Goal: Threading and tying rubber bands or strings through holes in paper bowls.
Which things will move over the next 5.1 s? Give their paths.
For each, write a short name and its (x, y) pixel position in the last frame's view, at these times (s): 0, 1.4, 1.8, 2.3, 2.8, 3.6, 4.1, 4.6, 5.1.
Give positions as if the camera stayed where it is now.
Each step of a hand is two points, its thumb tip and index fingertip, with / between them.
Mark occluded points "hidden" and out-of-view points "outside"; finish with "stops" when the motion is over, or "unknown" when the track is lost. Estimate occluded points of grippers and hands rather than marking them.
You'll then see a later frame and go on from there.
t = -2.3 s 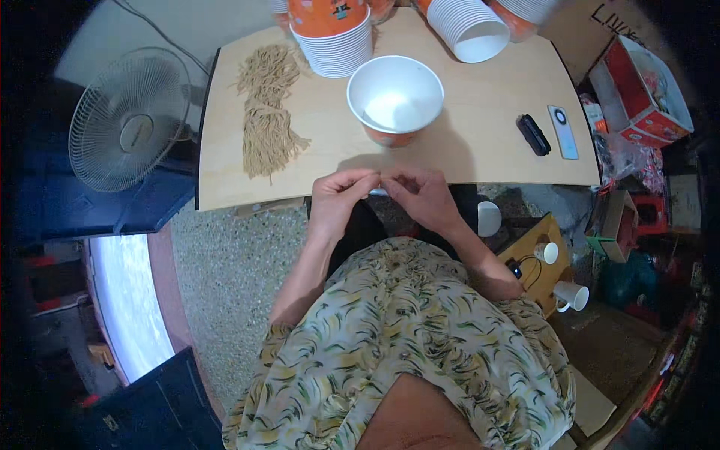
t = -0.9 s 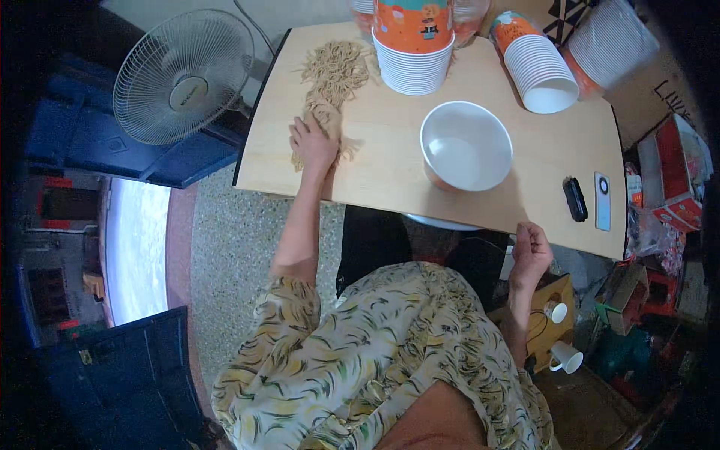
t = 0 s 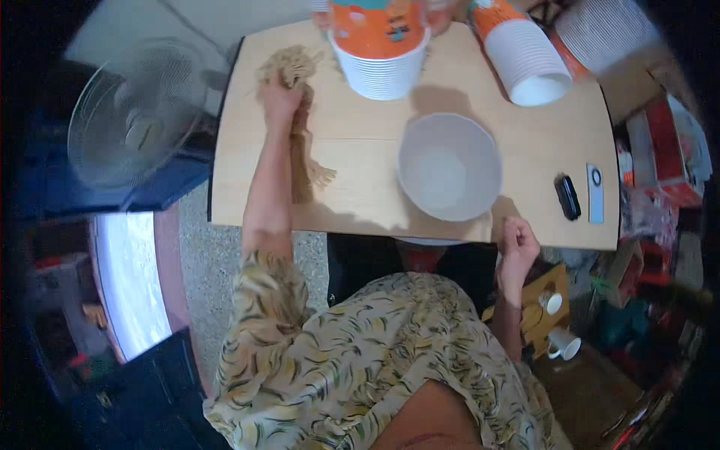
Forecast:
orange paper bowl with white interior: (449, 166) (400, 173) (388, 172) (403, 170) (415, 165) (423, 166) (403, 170) (385, 155) (387, 161)
single tan string: hidden (431, 200) (428, 200) (440, 213) (461, 211) (461, 204) (476, 216) (476, 173) (481, 164)
left hand: (295, 81)/(276, 68) (409, 208)/(409, 176) (412, 211)/(410, 174) (434, 223)/(439, 205) (451, 219)/(445, 213) (457, 223)/(447, 208) (440, 225)/(428, 217) (441, 187)/(438, 166) (472, 170)/(473, 178)
right hand: (509, 221)/(506, 222) (439, 211)/(445, 203) (433, 208)/(439, 205) (444, 213)/(449, 210) (465, 215)/(463, 208) (470, 204)/(471, 195) (481, 207)/(478, 201) (491, 172)/(486, 167) (494, 160)/(489, 156)

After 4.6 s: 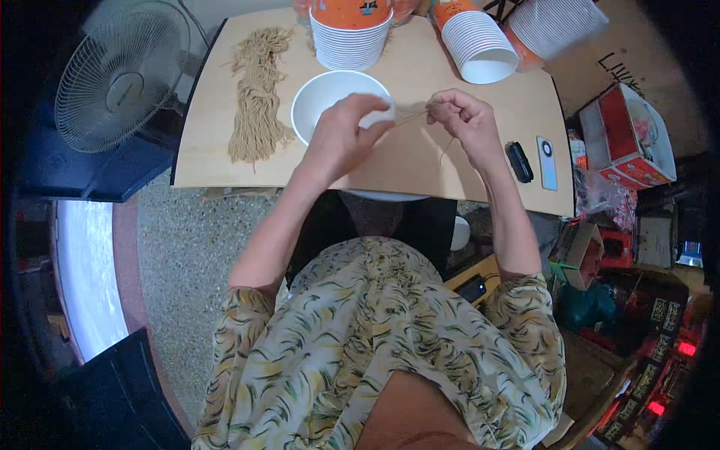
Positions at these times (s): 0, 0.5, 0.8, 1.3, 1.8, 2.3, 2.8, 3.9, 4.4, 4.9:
orange paper bowl with white interior: (338, 106) (344, 107) (353, 111) (351, 114) (346, 113) stops
single tan string: (421, 111) (424, 101) (425, 113) (424, 116) (415, 111) (414, 118) (418, 115) (403, 116) (399, 112) (405, 119)
left hand: (389, 124)/(386, 109) (417, 105)/(418, 115) (412, 104)/(413, 115) (410, 117)/(411, 118) (400, 122)/(401, 123) (396, 111)/(399, 120) (401, 118)/(402, 121) (391, 115)/(392, 109) (390, 108)/(392, 102) (394, 116)/(396, 112)
right hand: (434, 109)/(429, 106) (435, 97)/(431, 95) (436, 108)/(434, 109) (441, 112)/(440, 113) (428, 108)/(425, 110) (432, 112)/(434, 112) (435, 112)/(438, 111) (418, 104)/(409, 105) (407, 122)/(412, 115) (412, 123)/(416, 121)

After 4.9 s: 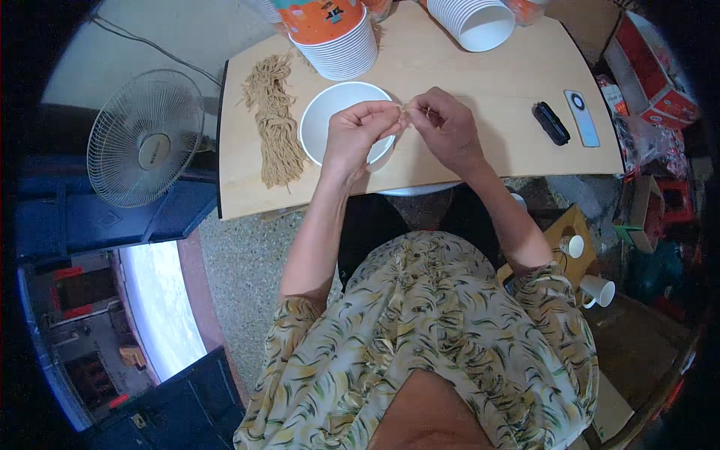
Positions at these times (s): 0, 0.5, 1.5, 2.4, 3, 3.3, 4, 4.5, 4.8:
single tan string: (405, 111) (405, 117) (403, 126) (408, 123) (405, 122) (405, 124) (405, 119) (432, 120) (446, 136)
left hand: (393, 112)/(395, 107) (399, 118)/(400, 111) (396, 128)/(395, 120) (394, 126)/(391, 120) (394, 127)/(391, 121) (395, 129)/(393, 121) (394, 135)/(399, 110) (420, 131)/(416, 123) (426, 141)/(425, 133)
right hand: (413, 113)/(417, 110) (410, 111)/(409, 116) (406, 125)/(402, 120) (414, 112)/(409, 111) (415, 113)/(409, 114) (410, 119)/(404, 122) (415, 111)/(409, 114) (437, 121)/(437, 122) (454, 136)/(458, 138)

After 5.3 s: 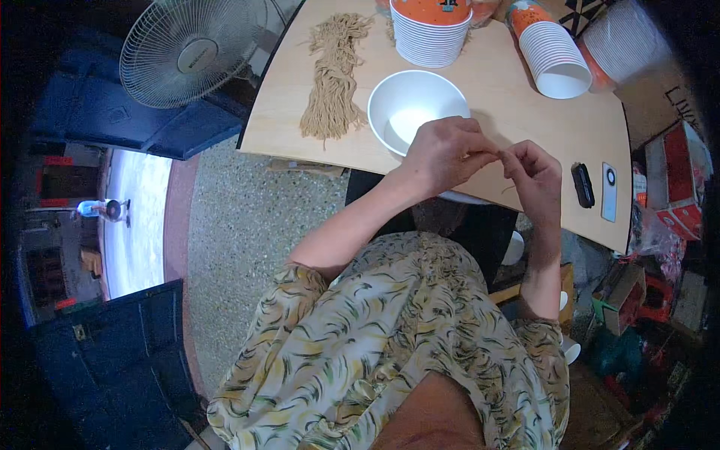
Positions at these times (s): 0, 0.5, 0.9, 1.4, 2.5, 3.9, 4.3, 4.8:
orange paper bowl with white interior: (417, 114) (421, 110) (425, 112) (428, 117) (431, 119) (418, 96) stops
single tan string: (502, 154) (484, 146) (469, 137) (472, 142) (583, 180) (446, 64) stops
left hand: (489, 157)/(493, 148) (475, 149)/(476, 144) (470, 139)/(471, 136) (473, 147)/(475, 143) (463, 160)/(459, 152) (443, 212)/(443, 206) (428, 206)/(431, 200) (407, 179)/(408, 177)
right hand: (502, 153)/(503, 160) (501, 142)/(492, 148) (489, 141)/(484, 141) (498, 142)/(490, 144) (609, 182)/(604, 175) (488, 179)/(495, 151) (442, 201)/(441, 183) (479, 163)/(482, 162)

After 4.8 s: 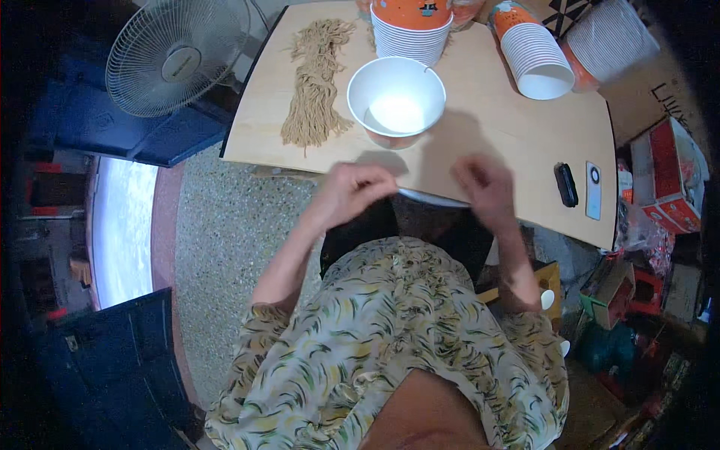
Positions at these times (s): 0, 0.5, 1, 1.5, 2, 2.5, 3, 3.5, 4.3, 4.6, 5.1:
orange paper bowl with white interior: (396, 101) (389, 105) (386, 119) (379, 113) (379, 113) (394, 121) (396, 125) (413, 134) (415, 128) (429, 130) (425, 127)
single tan string: (429, 67) (415, 100) (418, 92) (415, 93) (415, 85) (422, 106) (413, 109) (406, 142) (425, 119) (430, 117) (438, 120)
left hand: (386, 185)/(387, 183) (353, 113)/(360, 105) (369, 117)/(374, 110) (374, 118)/(381, 107) (381, 124)/(389, 110) (396, 168)/(405, 155) (404, 143)/(403, 121) (402, 144)/(407, 114) (415, 153)/(417, 123) (420, 155)/(425, 128) (419, 153)/(422, 123)
right hand: (457, 168)/(460, 166) (420, 124)/(426, 115) (425, 118)/(431, 113) (409, 132)/(413, 131) (404, 134)/(409, 133) (422, 151)/(423, 136) (416, 125)/(410, 116) (411, 112)/(415, 106) (430, 146)/(433, 143) (430, 146)/(434, 145) (441, 144)/(442, 139)

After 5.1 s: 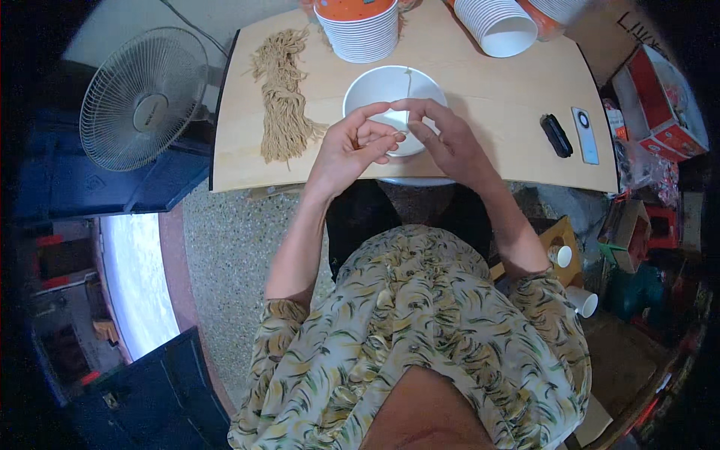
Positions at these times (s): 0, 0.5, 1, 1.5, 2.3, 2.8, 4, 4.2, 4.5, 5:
single tan string: (408, 101) (410, 94) (413, 93) (392, 129) (383, 122) (392, 132) stops
left hand: (395, 139)/(391, 108) (387, 143)/(391, 132) (387, 143)/(391, 139) (384, 136)/(383, 130) (374, 129)/(374, 127) (377, 128)/(379, 127) (386, 132)/(386, 127) stops
right hand: (414, 124)/(414, 119) (411, 124)/(414, 124) (409, 123)/(407, 125) (394, 122)/(395, 128) (391, 118)/(392, 124) (401, 138)/(404, 130) (397, 129)/(401, 126) (397, 127)/(401, 126) (398, 127)/(401, 126) (404, 131)/(402, 129)

